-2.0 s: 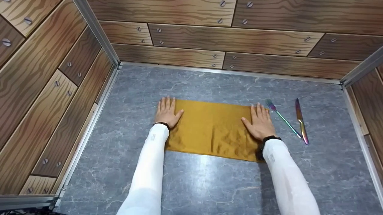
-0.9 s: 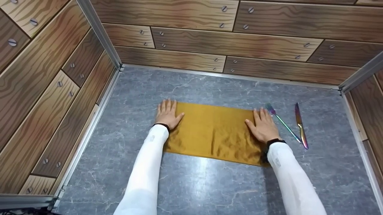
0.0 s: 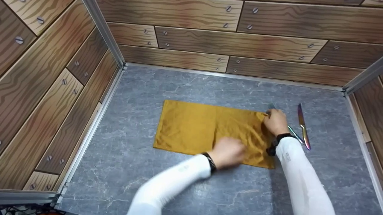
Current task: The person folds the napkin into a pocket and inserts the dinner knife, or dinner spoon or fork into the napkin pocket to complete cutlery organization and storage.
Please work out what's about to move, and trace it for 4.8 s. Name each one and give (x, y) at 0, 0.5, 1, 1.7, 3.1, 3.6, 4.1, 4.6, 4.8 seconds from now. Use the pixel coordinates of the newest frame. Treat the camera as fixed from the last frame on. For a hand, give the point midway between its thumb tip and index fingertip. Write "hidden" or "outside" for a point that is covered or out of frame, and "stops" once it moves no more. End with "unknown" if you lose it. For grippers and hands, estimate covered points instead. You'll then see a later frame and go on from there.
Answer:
golden satin napkin: (215, 132) (216, 132) (215, 132) (216, 132) (243, 142) (263, 146) (248, 147) (237, 149) (236, 149)
left hand: (245, 154) (273, 168) (275, 167) (277, 163) (295, 165) (282, 157) (238, 164) (218, 168) (215, 168)
right hand: (270, 117) (270, 115) (270, 115) (272, 114) (295, 113) (292, 104) (245, 107) (223, 117) (220, 118)

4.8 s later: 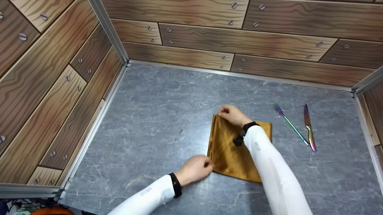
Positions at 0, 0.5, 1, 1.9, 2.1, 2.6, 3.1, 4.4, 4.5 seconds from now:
left hand: (217, 168) (212, 167) (209, 168) (220, 135) (220, 134) unknown
right hand: (224, 117) (222, 117) (222, 117) (222, 117) (222, 117) (244, 122) (262, 119) (257, 138) (255, 142)

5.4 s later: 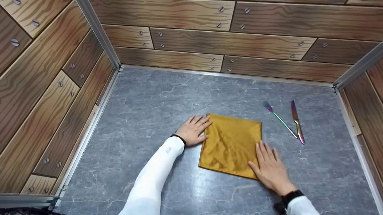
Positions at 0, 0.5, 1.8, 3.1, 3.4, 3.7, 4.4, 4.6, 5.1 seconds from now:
golden satin napkin: (232, 145) (232, 145) (224, 138) (223, 135) stops
right hand: (256, 154) (259, 162) (256, 156) (253, 122) (253, 122) (254, 124) (263, 140) (264, 144) (268, 153)

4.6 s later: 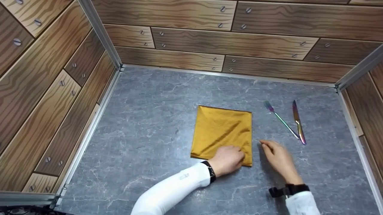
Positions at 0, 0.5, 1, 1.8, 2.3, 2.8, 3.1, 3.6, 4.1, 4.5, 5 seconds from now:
left hand: (245, 161) (254, 160) (254, 163) (250, 153) (240, 135) (228, 123) (220, 119) (212, 116) (207, 115) stops
right hand: (265, 144) (268, 153) (269, 156) (265, 157) (250, 163) (250, 166) stops

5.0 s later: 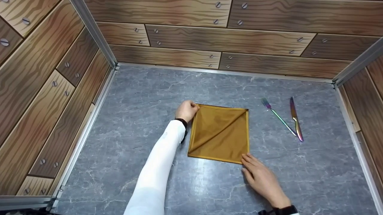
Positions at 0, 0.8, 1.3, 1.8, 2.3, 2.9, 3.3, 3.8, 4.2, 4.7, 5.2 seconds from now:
left hand: (203, 111) (203, 110) (203, 111) (202, 111) (201, 110) (203, 108) (215, 122) (213, 124) unknown

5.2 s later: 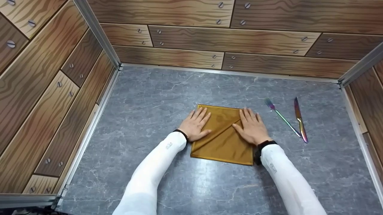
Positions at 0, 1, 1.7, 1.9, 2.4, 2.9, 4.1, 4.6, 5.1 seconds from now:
left hand: (216, 124) (217, 125) (222, 145) (222, 146) unknown

